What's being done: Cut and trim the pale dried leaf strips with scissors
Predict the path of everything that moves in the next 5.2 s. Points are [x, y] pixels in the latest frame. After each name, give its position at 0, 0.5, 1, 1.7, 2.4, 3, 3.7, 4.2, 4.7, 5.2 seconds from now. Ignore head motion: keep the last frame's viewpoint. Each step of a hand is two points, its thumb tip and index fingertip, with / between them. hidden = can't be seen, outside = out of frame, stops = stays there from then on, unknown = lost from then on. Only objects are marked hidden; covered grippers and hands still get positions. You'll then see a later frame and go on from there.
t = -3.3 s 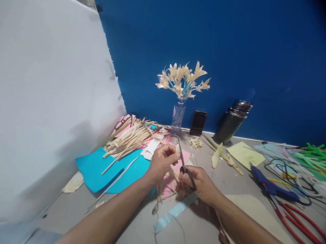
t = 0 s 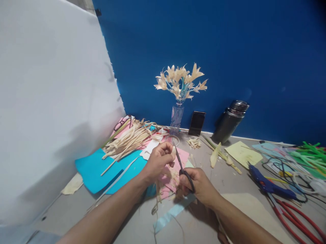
black-handled scissors: [182, 170] [182, 171] [183, 171] [182, 170] [181, 171] [181, 172] [180, 172] [180, 173] [186, 165] [198, 157]
small pale dried leaf piece: [174, 151] [173, 151] [172, 150] [171, 147] [173, 152] [172, 154] [172, 156] [171, 155] [175, 156] [185, 162]
left hand: [174, 160]/[172, 155] [174, 158]/[171, 155] [176, 155]/[171, 154] [173, 146]/[172, 152] [176, 150]/[171, 154] [175, 151]/[170, 155] [174, 151]/[170, 154] [173, 151]/[170, 155] [178, 152]/[173, 156] [186, 159]/[180, 162]
right hand: [177, 178]/[184, 188] [177, 177]/[185, 188] [178, 177]/[183, 189] [179, 177]/[186, 187] [178, 178]/[181, 189] [177, 179]/[179, 190] [177, 178]/[179, 191] [177, 179]/[180, 191] [179, 175]/[180, 178] [184, 164]/[188, 161]

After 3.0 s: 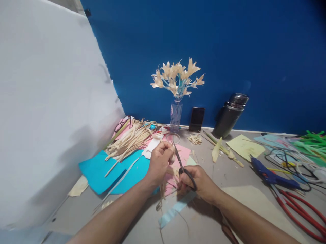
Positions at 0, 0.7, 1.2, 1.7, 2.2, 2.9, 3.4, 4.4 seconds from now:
black-handled scissors: [182, 169] [182, 169] [182, 170] [187, 162] [198, 153] [206, 148] [192, 157] [185, 168]
small pale dried leaf piece: [173, 152] [173, 154] [172, 153] [175, 154] [186, 159] [192, 161] [181, 157] [174, 152]
left hand: [175, 148]/[171, 152] [175, 148]/[171, 152] [174, 149]/[171, 153] [178, 149]/[174, 153] [187, 156]/[181, 159] [179, 149]/[179, 158] [180, 154]/[176, 156] [175, 150]/[172, 152]
right hand: [178, 176]/[182, 186] [178, 175]/[181, 187] [178, 176]/[183, 187] [180, 172]/[182, 175] [185, 161]/[189, 158] [195, 160]/[196, 157] [187, 167]/[188, 169] [182, 176]/[191, 185]

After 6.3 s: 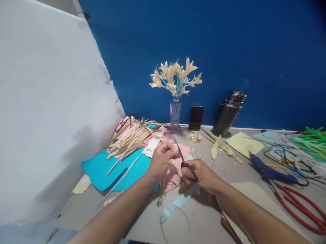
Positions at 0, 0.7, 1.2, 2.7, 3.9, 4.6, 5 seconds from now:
black-handled scissors: hidden [184, 163] [184, 164] [199, 144] [186, 163] [196, 150] [184, 161]
small pale dried leaf piece: [175, 150] [175, 150] [175, 150] [183, 152] [171, 147] [183, 155] [175, 150]
left hand: [176, 152]/[174, 154] [175, 152]/[174, 155] [175, 152]/[174, 154] [180, 150]/[179, 152] [175, 148]/[172, 151] [184, 152]/[181, 156] [178, 150]/[175, 153]

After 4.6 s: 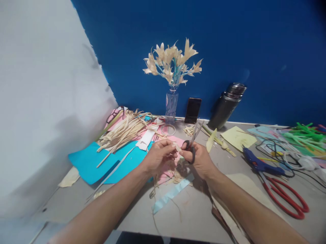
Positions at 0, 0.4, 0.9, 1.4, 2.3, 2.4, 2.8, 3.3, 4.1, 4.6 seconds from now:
black-handled scissors: [191, 144] [178, 154] [178, 156] [178, 156] [190, 144] [191, 144] [188, 146] [177, 156] stops
small pale dried leaf piece: [178, 148] [169, 144] [168, 142] [167, 142] [176, 155] [176, 153] [176, 151] [168, 143] stops
left hand: [178, 145]/[175, 149] [172, 144]/[169, 146] [171, 144]/[168, 146] [170, 144]/[166, 146] [176, 147]/[173, 150] [175, 145]/[173, 149] [178, 148]/[174, 150] [171, 143]/[168, 147] [169, 146]/[166, 149] [170, 146]/[167, 150]
right hand: [178, 152]/[183, 148] [173, 162]/[178, 169] [174, 163]/[182, 173] [173, 165]/[182, 173] [177, 154]/[182, 151] [178, 153]/[182, 150] [176, 154]/[180, 153] [174, 162]/[178, 172] [173, 164]/[183, 175] [173, 163]/[182, 175]

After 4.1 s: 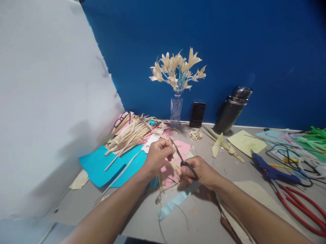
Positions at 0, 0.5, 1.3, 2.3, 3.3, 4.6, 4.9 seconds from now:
black-handled scissors: [183, 161] [183, 161] [183, 161] [201, 146] stops
small pale dried leaf piece: [173, 147] [174, 148] [173, 147] [187, 157] stops
left hand: [175, 150]/[172, 154] [176, 151]/[173, 154] [177, 151]/[173, 153] [182, 151]/[176, 156] [189, 158]/[183, 156] [184, 163]/[181, 160] [182, 155]/[179, 155]
right hand: [179, 168]/[189, 180] [180, 167]/[189, 180] [178, 168]/[187, 176] [189, 157]/[191, 153] [188, 155]/[191, 150] [189, 153]/[190, 151] [190, 152]/[191, 149]

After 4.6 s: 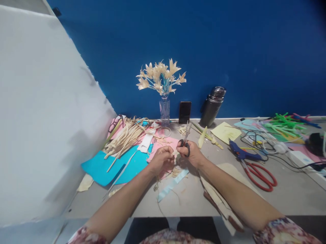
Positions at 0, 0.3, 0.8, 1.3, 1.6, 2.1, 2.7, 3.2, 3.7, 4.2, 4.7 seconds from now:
black-handled scissors: [185, 142] [186, 141] [194, 129] [219, 105] [210, 122] [205, 118] [206, 129] [189, 142] [184, 142] [195, 132] [199, 130]
small pale dried leaf piece: [175, 154] [175, 154] [171, 146] [207, 165] [206, 160] [206, 160] [183, 127] hidden hidden hidden hidden
left hand: [173, 157]/[172, 155] [171, 151]/[169, 151] [174, 147]/[170, 150] [213, 166]/[205, 169] [210, 161]/[203, 166] [210, 161]/[203, 167] [186, 129]/[183, 130] [196, 143]/[193, 137] [188, 144]/[188, 136] [183, 129]/[182, 131] [188, 125]/[185, 129]
right hand: [177, 149]/[178, 147] [178, 147]/[179, 145] [188, 133]/[188, 137] [220, 105]/[207, 114] [208, 121]/[203, 128] [204, 117]/[198, 123] [200, 130]/[199, 135] [187, 147]/[190, 149] [187, 148]/[187, 149] [195, 137]/[196, 140] [195, 132]/[194, 134]

